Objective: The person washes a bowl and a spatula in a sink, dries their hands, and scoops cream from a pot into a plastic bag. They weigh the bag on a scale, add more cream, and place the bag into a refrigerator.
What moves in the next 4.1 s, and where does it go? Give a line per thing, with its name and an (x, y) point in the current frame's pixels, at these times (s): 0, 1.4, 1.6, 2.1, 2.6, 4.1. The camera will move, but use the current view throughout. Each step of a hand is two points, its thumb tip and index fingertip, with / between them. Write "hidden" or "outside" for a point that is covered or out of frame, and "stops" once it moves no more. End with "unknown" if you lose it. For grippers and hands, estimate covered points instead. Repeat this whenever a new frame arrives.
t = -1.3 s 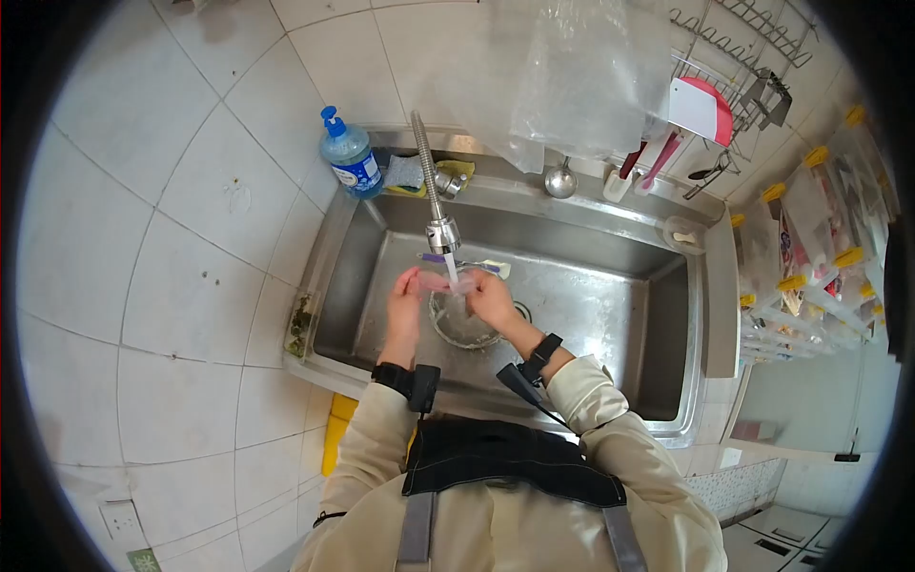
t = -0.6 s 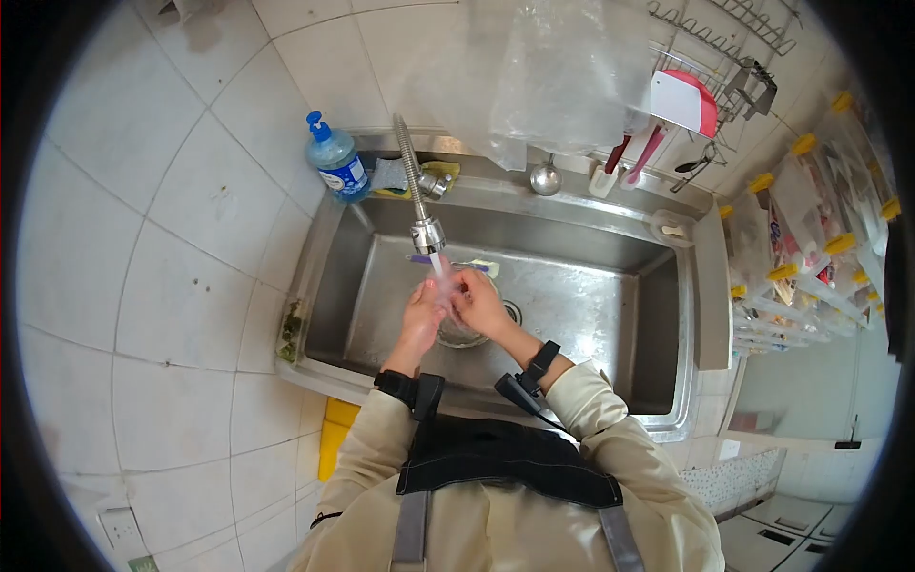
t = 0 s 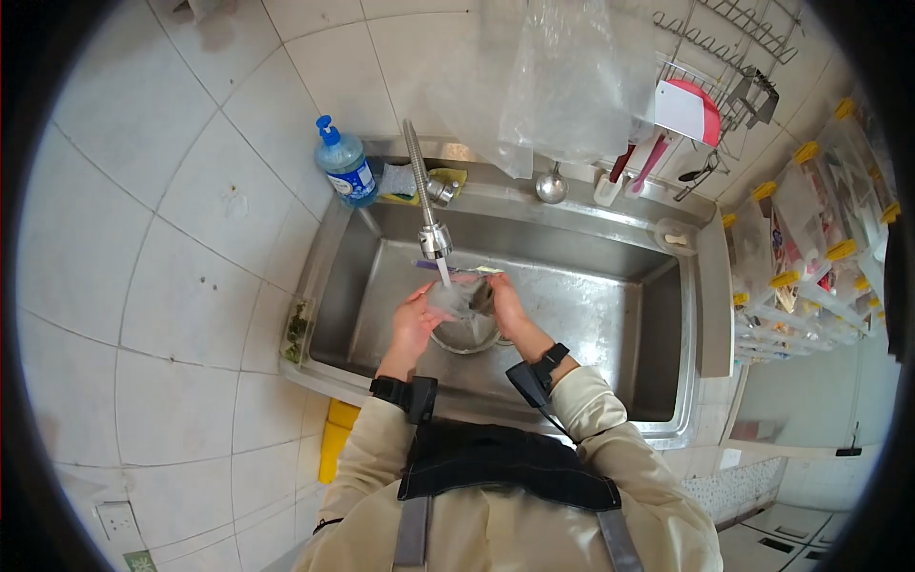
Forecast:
grey and pink cloth: (457, 297) (462, 303) (451, 295) (439, 314) (478, 309) hidden
left hand: (427, 296)/(432, 279) (461, 291)/(451, 270) (460, 293)/(450, 274) (449, 324)/(439, 301) (489, 327)/(493, 302) (556, 329)/(550, 329)
right hand: (481, 278)/(478, 277) (468, 289)/(464, 290) (473, 277)/(459, 281) (451, 185)/(444, 190) (508, 340)/(485, 299) (564, 346)/(565, 323)

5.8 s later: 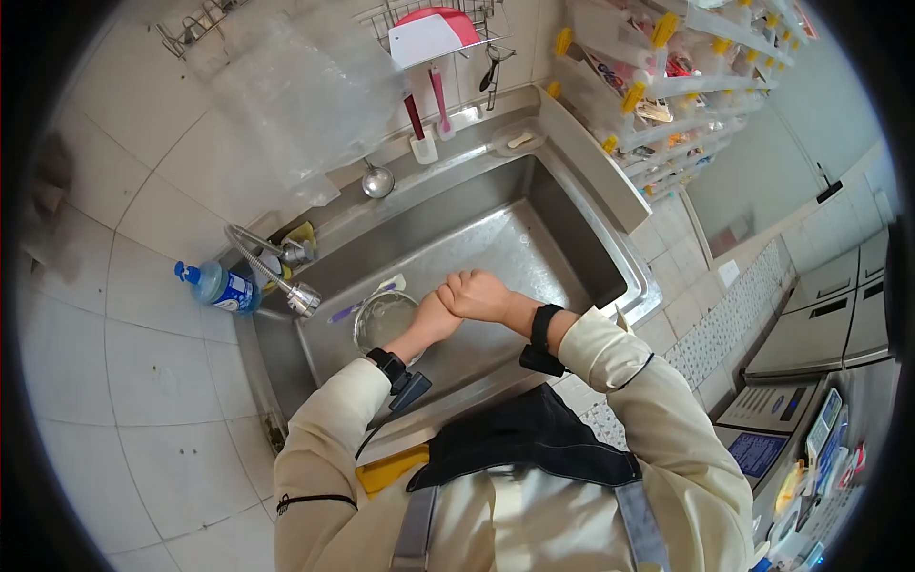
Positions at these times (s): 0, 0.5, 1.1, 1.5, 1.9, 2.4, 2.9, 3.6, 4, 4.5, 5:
grey and pink cloth: hidden hidden (601, 365) (707, 470) (709, 523) (735, 555) (740, 551) (751, 545) (748, 555) (733, 564) (734, 561)
left hand: (465, 307)/(459, 302) (458, 313)/(451, 308) (609, 355)/(607, 345) (705, 465)/(713, 455) (726, 512)/(719, 513) (732, 534)/(725, 537) (730, 556)/(724, 557) (760, 536)/(752, 546) (739, 555)/(735, 560) (733, 561)/(723, 568) (732, 562)/(723, 569)
right hand: (454, 298)/(454, 292) (457, 316)/(452, 306) (626, 373)/(638, 375) (732, 474)/(730, 471) (715, 528)/(723, 526) (741, 553)/(744, 550) (736, 558)/(739, 553) (750, 541)/(749, 536) (743, 560)/(737, 569) outside (730, 571)/outside

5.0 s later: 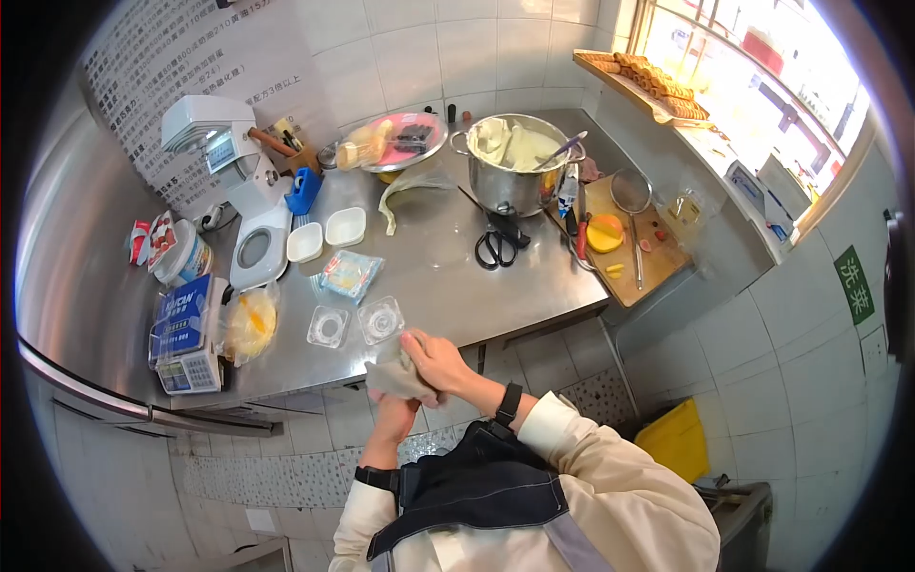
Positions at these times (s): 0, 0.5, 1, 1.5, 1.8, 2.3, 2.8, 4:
grey and pink cloth: (400, 378) (392, 375) (413, 367) (501, 302) (496, 274) stops
left hand: (404, 377)/(420, 368) (355, 359)/(377, 346) (425, 381)/(426, 366) (394, 432)/(397, 417) (428, 398)/(434, 383) (496, 376)/(493, 364) (371, 427)/(370, 410) (134, 315)/(133, 308)
right hand: (402, 347)/(407, 338) (408, 387)/(377, 378) (415, 357)/(408, 336) (500, 273)/(492, 282) (512, 253)/(519, 250) (480, 262)/(476, 261) (320, 312)/(318, 315) (341, 285)/(341, 283)

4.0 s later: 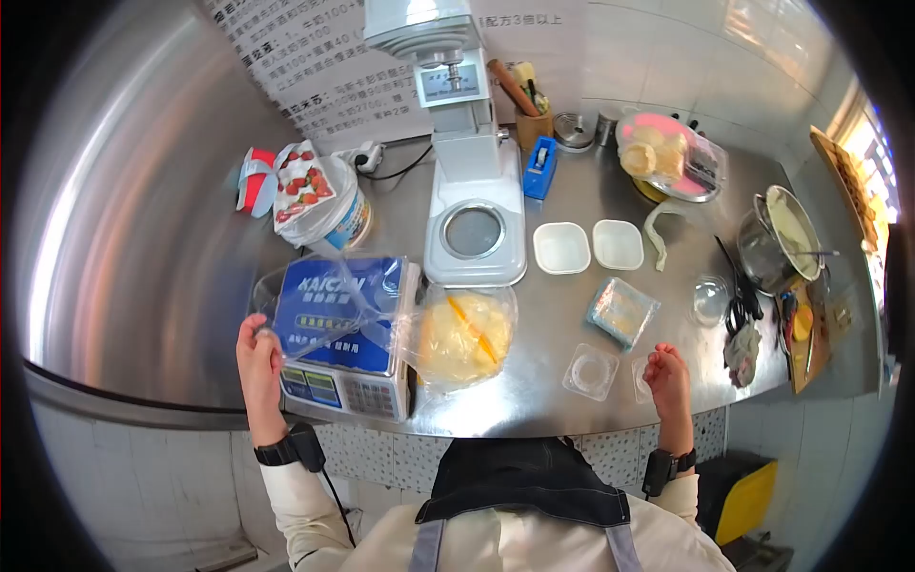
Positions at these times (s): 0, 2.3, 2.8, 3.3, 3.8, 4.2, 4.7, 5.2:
clear plastic piping bag: hidden hidden hidden hidden hidden (740, 535) (502, 545) (268, 423)
left hand: (273, 334)/(267, 318) outside unknown

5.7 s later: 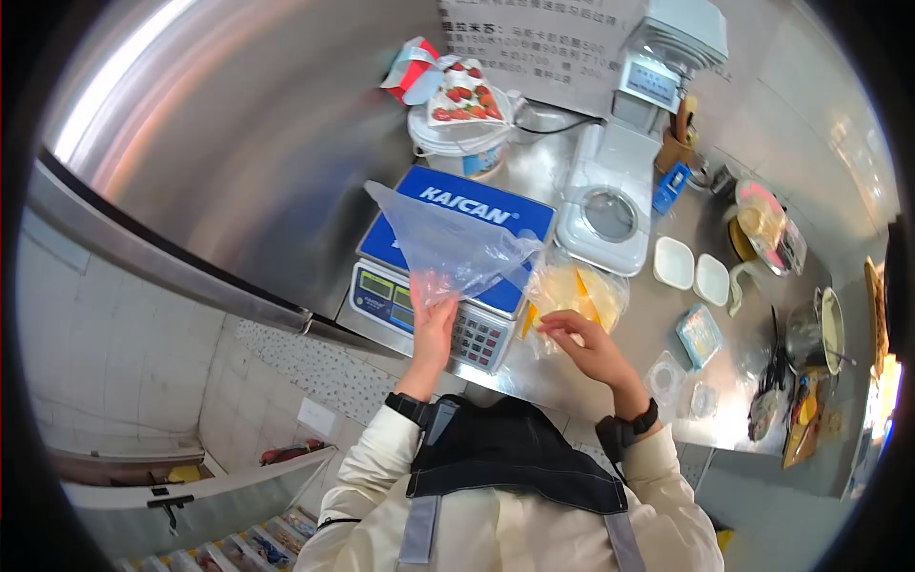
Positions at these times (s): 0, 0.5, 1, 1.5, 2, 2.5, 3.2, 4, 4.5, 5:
clear plastic piping bag: (450, 246) (460, 246) (458, 252) (458, 252) (458, 252) (457, 239) (721, 515) (799, 453) (807, 406) (818, 389)
left hand: (447, 299)/(418, 271) (457, 319)/(439, 294) (358, 375)/(361, 366) (363, 379)/(368, 368) (393, 377)/(387, 348) (467, 288)/(455, 248) (701, 451)/(700, 462) (797, 445)/(802, 439) (819, 428)/(826, 397) (851, 401)/(851, 366)
right hand: (554, 336)/(547, 314) (615, 288)/(628, 277) (592, 328)/(586, 317) (503, 382)/(501, 376) (509, 386)/(503, 379) (613, 469)/(617, 461) (745, 531)/(744, 527) (803, 480)/(801, 468) (832, 403)/(827, 418) (839, 388)/(837, 379)

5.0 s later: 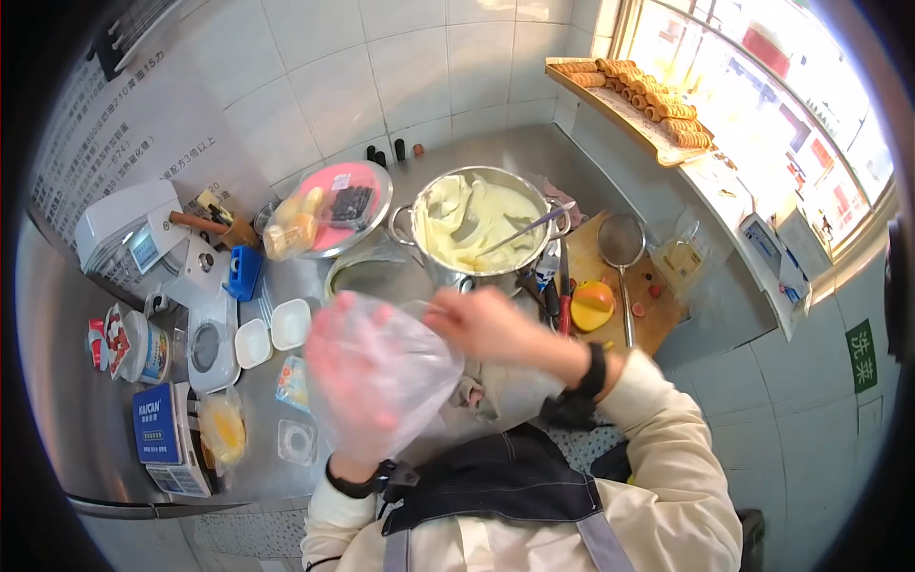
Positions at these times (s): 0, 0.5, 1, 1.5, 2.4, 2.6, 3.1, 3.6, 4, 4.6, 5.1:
clear plastic piping bag: (379, 372) (360, 357) (415, 307) (419, 303) (422, 287) (403, 286) (385, 319) (391, 324) (397, 322) (405, 334) (370, 351)
purple-handled spatula: (523, 230) (502, 230) (486, 207) (472, 224) (475, 226) (442, 233) (501, 200) (488, 244) (489, 235) (437, 270) (502, 201)
left hand: (371, 379)/(337, 321) (353, 321)/(355, 322) (429, 273)/(435, 254) (427, 279)/(436, 254) (472, 306)/(404, 215) (450, 275)/(407, 226) (384, 302)/(368, 284) (362, 281)/(393, 265) (360, 289)/(403, 270) (337, 301)/(399, 280) (333, 337)/(352, 313)
right hand: (432, 332)/(438, 312) (523, 227)/(525, 222) (519, 202)/(520, 203) (504, 218)/(515, 218) (517, 203)/(537, 210) (481, 218)/(502, 217) (558, 180)/(570, 186) (519, 244)/(526, 244) (528, 233)/(536, 235) (550, 255)/(521, 242) (587, 198)/(569, 188)

